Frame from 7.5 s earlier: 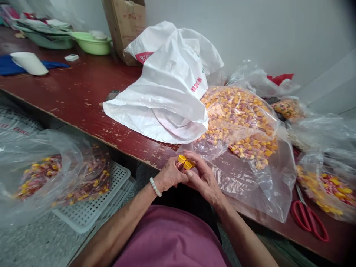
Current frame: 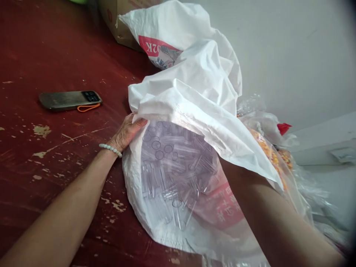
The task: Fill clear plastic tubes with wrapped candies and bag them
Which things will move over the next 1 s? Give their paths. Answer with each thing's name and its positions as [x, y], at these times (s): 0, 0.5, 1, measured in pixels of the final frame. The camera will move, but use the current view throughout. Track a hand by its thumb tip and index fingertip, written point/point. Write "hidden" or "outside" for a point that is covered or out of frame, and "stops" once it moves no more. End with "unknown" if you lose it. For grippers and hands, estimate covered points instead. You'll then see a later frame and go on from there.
white woven sack of tubes: [186, 141] [197, 153] [215, 173]

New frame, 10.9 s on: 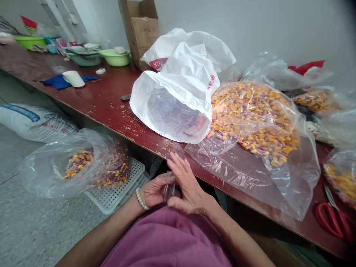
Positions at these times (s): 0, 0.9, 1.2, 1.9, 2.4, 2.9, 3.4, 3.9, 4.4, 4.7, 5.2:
bunch of clear plastic tubes: [169, 189] [157, 142] [142, 145] [146, 141] [139, 143] [146, 142] [155, 148] [174, 150] [175, 143] [181, 146] [187, 148]
left hand: [176, 176]/[181, 174] [164, 149]/[164, 137] [150, 143]/[149, 137] [155, 143]/[149, 135] [148, 143]/[142, 137] [156, 145]/[149, 135] [166, 156]/[165, 147] [182, 158]/[181, 150] [184, 149]/[180, 142] [190, 153]/[188, 147] [195, 154]/[196, 148]
right hand: [166, 200]/[168, 161] [155, 146]/[155, 138] [162, 127]/[162, 123] [156, 141]/[152, 139] [157, 130]/[156, 126] [163, 141]/[162, 136] [165, 142]/[164, 137] [201, 140]/[195, 135] [245, 144]/[243, 142] [237, 146]/[235, 141] [244, 145]/[242, 142]

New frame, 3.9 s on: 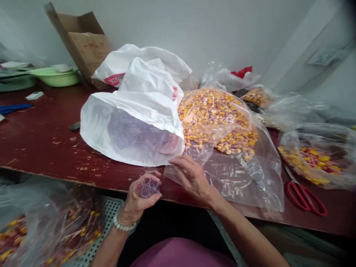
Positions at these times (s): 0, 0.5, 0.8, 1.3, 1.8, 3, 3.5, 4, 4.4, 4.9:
bunch of clear plastic tubes: [147, 188] [147, 179] [156, 177] [164, 177] [173, 179] [178, 185] [176, 182] [175, 180] [175, 180] [172, 179]
pink wrapped candy with yellow cap: hidden hidden hidden [218, 155] [180, 176] [186, 185] [184, 183] [182, 180] stops
pink wrapped candy with yellow cap: hidden hidden hidden hidden hidden [185, 161] [179, 168] [178, 166] [179, 167] [176, 165]
pink wrapped candy with yellow cap: hidden hidden hidden hidden hidden hidden hidden hidden [205, 159] [175, 172]
left hand: [159, 195]/[157, 184] [159, 183]/[154, 174] [169, 182]/[165, 174] [175, 182]/[173, 174] [181, 184]/[181, 175] [181, 190]/[185, 183] [181, 188]/[184, 182] [182, 187]/[183, 180] [182, 188]/[184, 180] [183, 187]/[184, 175]
right hand: [175, 167]/[168, 163] [218, 149]/[216, 146] [213, 153]/[210, 148] [219, 155]/[216, 151] [189, 174]/[183, 165] [188, 161]/[186, 157] [190, 168]/[181, 170] [204, 148]/[201, 146] [211, 161]/[204, 157] [187, 180]/[174, 176]

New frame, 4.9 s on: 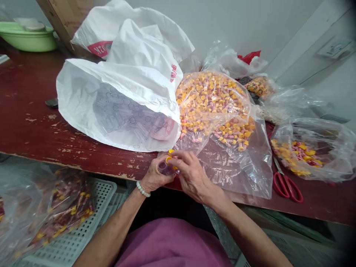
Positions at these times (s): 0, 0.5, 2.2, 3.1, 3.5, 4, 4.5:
bunch of clear plastic tubes: [166, 166] [169, 165] [171, 163] [172, 164] [171, 163] [161, 177] [143, 185]
pink wrapped candy with yellow cap: [175, 168] [177, 167] [178, 163] [175, 165] [174, 166] [167, 171] hidden
pink wrapped candy with yellow cap: [169, 159] [171, 161] [172, 158] [173, 158] [174, 158] [160, 164] hidden
left hand: [176, 174]/[179, 162] [176, 174]/[178, 163] [178, 170]/[178, 161] [179, 169]/[179, 164] [179, 172]/[179, 162] [170, 187]/[168, 179] [158, 196]/[157, 188]
right hand: [181, 167]/[167, 164] [198, 143]/[195, 139] [204, 133]/[203, 129] [170, 167]/[164, 159] [180, 169]/[172, 154] [164, 196]/[162, 159] [153, 198]/[144, 173]

